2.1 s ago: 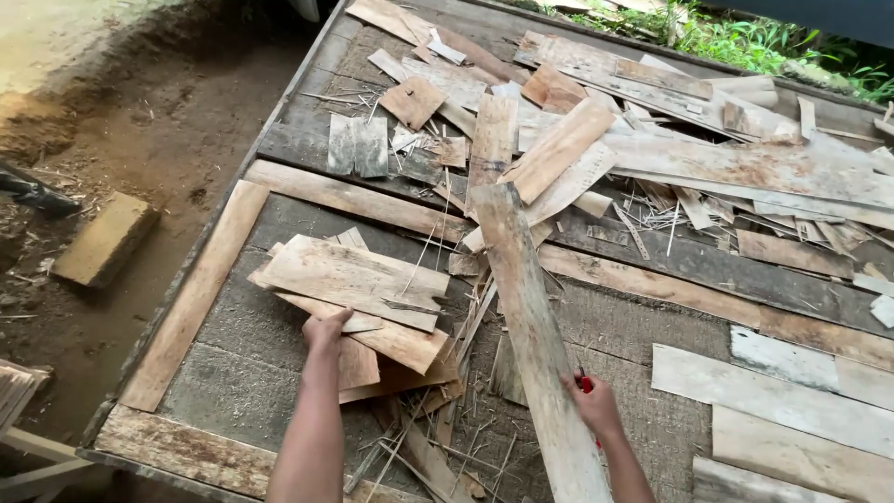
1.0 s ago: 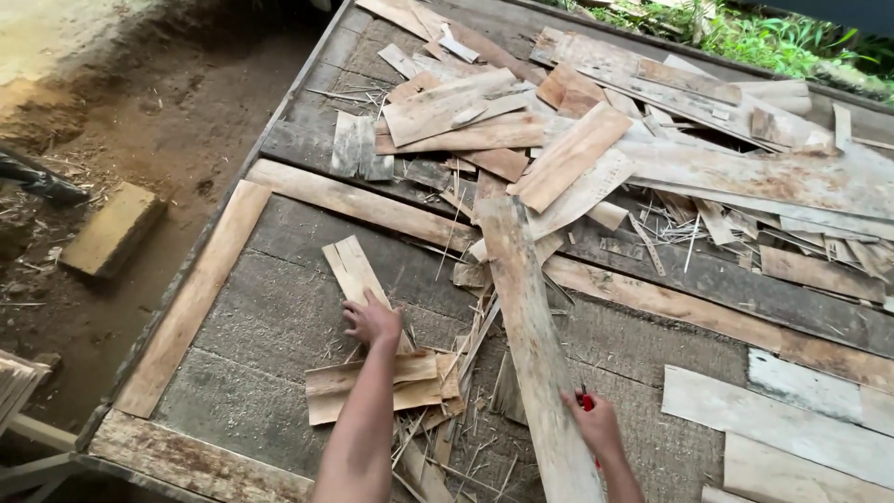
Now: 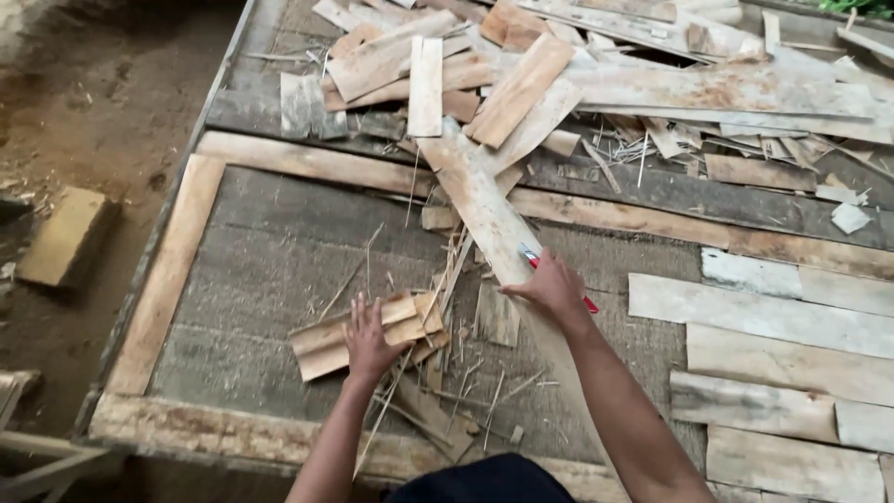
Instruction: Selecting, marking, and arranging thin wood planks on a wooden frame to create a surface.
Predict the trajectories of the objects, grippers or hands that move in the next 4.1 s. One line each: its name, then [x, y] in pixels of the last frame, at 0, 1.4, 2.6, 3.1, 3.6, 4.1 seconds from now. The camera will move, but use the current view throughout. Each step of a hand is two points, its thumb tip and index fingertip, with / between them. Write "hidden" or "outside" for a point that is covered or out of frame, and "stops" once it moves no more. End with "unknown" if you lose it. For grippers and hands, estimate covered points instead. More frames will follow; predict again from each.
long pale stained veneer plank: [524, 279] [555, 298] [569, 279] [561, 288] [559, 282] [553, 275]
red utility knife: [559, 279] [572, 287] [589, 294] [581, 295] stops
curled orange-brown veneer piece: [363, 335] [340, 301] [503, 79] stops
small weathered wood scrap: [439, 218] [439, 218] [447, 217] [424, 249] [447, 135] [447, 135]
left hand: [414, 343]/[380, 299] [367, 297]/[372, 262] [450, 230]/[416, 204] [412, 252]/[408, 241] [396, 201]/[382, 187] [403, 199]/[392, 208]
right hand: [497, 290]/[539, 264] [526, 304]/[572, 283] [552, 299]/[599, 281] [545, 300]/[587, 287] stops

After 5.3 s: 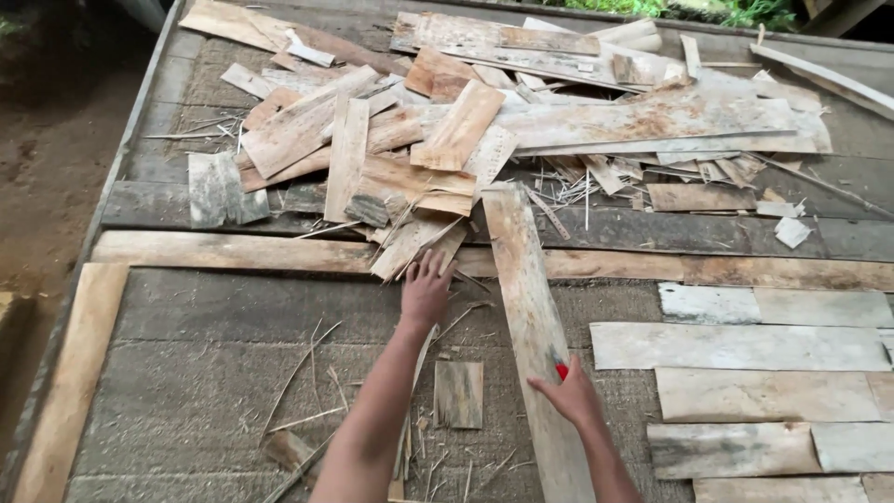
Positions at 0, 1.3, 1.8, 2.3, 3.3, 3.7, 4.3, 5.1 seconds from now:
long pale stained veneer plank: [538, 342] [526, 350] [536, 358] [532, 356] [541, 333] [545, 337] [548, 351] [569, 372]
red utility knife: [562, 370] [551, 378] [561, 384] [558, 382] [567, 361] [572, 363] [575, 379] [596, 406]
square grey veneer piece: [458, 394] [458, 394] [458, 394] [458, 394] [458, 394] [458, 394] [458, 394] [469, 323]
bunch of long thin wood strips: [420, 363] [410, 332] [419, 328] [422, 310] [415, 200] stops
left hand: [440, 292]/[457, 260] [419, 334]/[408, 314] [427, 342]/[427, 315] [461, 272]/[442, 240] [422, 240]/[428, 246] [484, 296]/[492, 293] [480, 310]/[448, 264] [471, 325]/[454, 301]
right hand: [525, 380]/[572, 354] [516, 388]/[561, 360] [525, 393]/[571, 366] [524, 392]/[568, 365] [533, 366]/[576, 348] [538, 367]/[581, 347] [538, 384]/[583, 361] [552, 415]/[599, 390]

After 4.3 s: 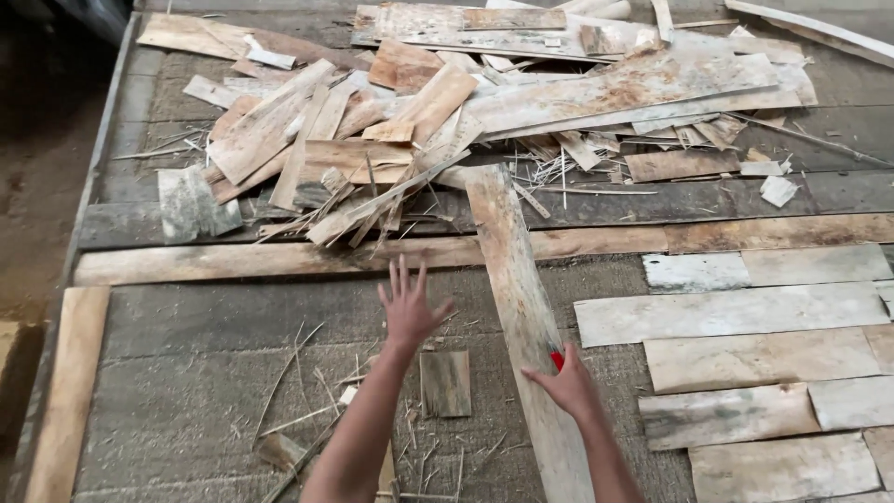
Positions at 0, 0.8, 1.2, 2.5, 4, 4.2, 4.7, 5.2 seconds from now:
long pale stained veneer plank: [531, 335] [550, 351] [491, 345] [137, 405] [230, 326] stops
red utility knife: [557, 361] [576, 386] [523, 367] [509, 379] stops
square grey veneer piece: [446, 383] [453, 314] hidden [463, 163] stops
bunch of brown wood slats and sticks: [291, 458] [291, 458] [291, 458] [291, 458] [314, 491] [325, 493] [337, 488] [348, 469]
left hand: [458, 300]/[423, 258] [453, 316]/[435, 294] [473, 363]/[469, 341] [219, 351]/[227, 324] [302, 393]/[304, 369] [293, 435]/[298, 404] [302, 458]/[326, 390] [329, 431]/[350, 399]
right hand: [520, 369]/[566, 343] [532, 399]/[581, 370] [491, 380]/[516, 345] [371, 437]/[383, 415] [325, 400]/[335, 369] [331, 379]/[338, 355] [410, 382]/[409, 367] [388, 384]/[384, 372]

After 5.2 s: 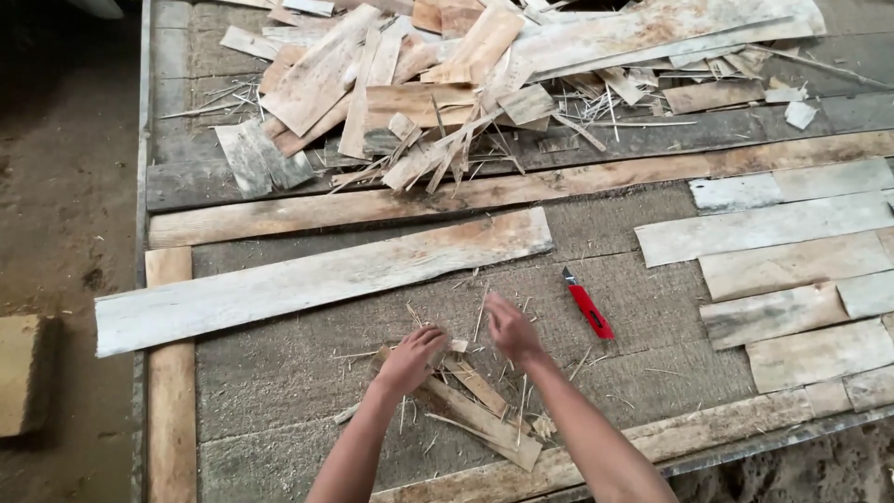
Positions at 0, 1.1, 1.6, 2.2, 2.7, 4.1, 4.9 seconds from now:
bunch of brown wood slats and sticks: [461, 398] [432, 360] [444, 352] [456, 300] [467, 92] stops
left hand: [431, 369]/[447, 338] [400, 384]/[384, 323] [388, 361]/[395, 327] [388, 314]/[370, 278] [392, 327]/[402, 305] [442, 291]/[442, 280] [415, 320]/[415, 292]
right hand: [488, 318]/[480, 309] [420, 388]/[405, 316] [429, 359]/[424, 334] [429, 332]/[425, 297] [435, 180]/[436, 161] [446, 275]/[439, 272] [468, 278]/[473, 277]

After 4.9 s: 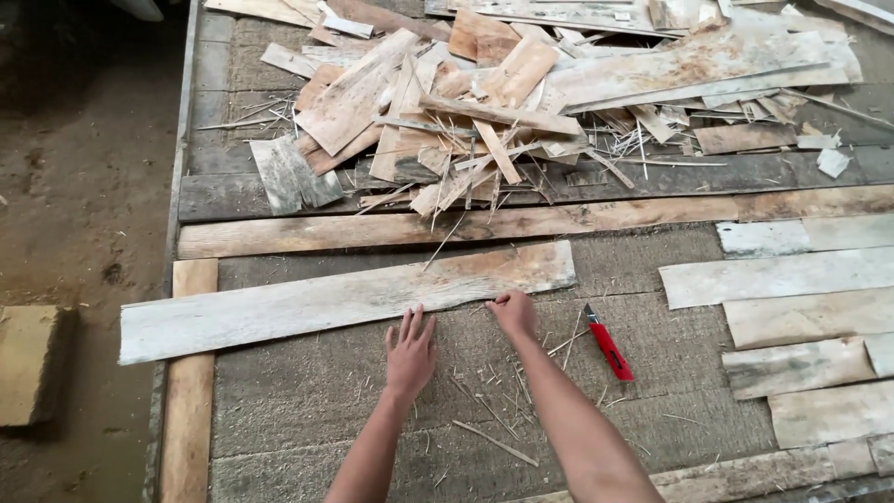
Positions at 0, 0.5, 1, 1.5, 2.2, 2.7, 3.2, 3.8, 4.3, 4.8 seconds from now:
handful of wood splinters: [506, 401] [506, 401] [506, 401] [530, 408] [522, 428] [521, 431] [536, 435] [513, 425] stops
left hand: [434, 348]/[436, 319] [433, 347]/[428, 316] [432, 350]/[428, 317] [481, 404]/[480, 373] [484, 440]/[486, 391] [482, 435]/[501, 390] [498, 430]/[501, 402] [469, 452]/[454, 418] [445, 451]/[442, 424] [458, 452]/[464, 415]
right hand: [488, 307]/[493, 306] [480, 316]/[479, 310] [475, 316]/[478, 317] [578, 335]/[571, 323] [506, 415]/[487, 396] [525, 430]/[504, 400] [597, 460]/[602, 452] [541, 444]/[544, 418] [577, 407]/[569, 393] [545, 417]/[545, 394]

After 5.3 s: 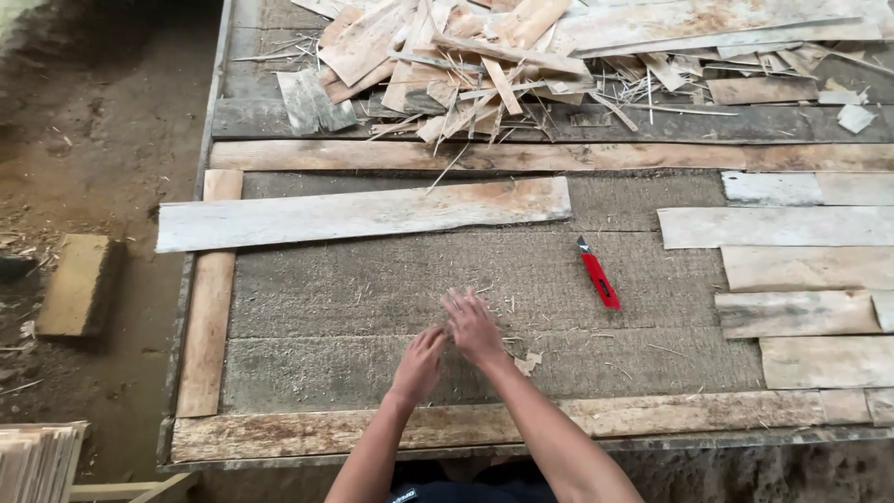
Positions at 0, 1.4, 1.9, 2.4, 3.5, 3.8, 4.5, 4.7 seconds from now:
handful of wood splinters: [464, 335] [500, 332] [504, 165] hidden hidden hidden hidden hidden
small tan veneer chip: [525, 366] [525, 366] [525, 366] [525, 366] [525, 366] [500, 376] [531, 361] [531, 364]
left hand: [436, 362]/[451, 340] [426, 340]/[424, 312] [423, 341]/[413, 296] [423, 340]/[411, 295] [425, 341]/[413, 296] [424, 339]/[412, 295] [486, 381]/[468, 330] [486, 382]/[469, 332]
right hand: [451, 323]/[440, 300] [498, 335]/[484, 328] [513, 149]/[506, 145] [465, 317]/[446, 311] [496, 338]/[487, 337] [487, 374]/[476, 355] [548, 363]/[539, 347] [546, 356]/[543, 348]

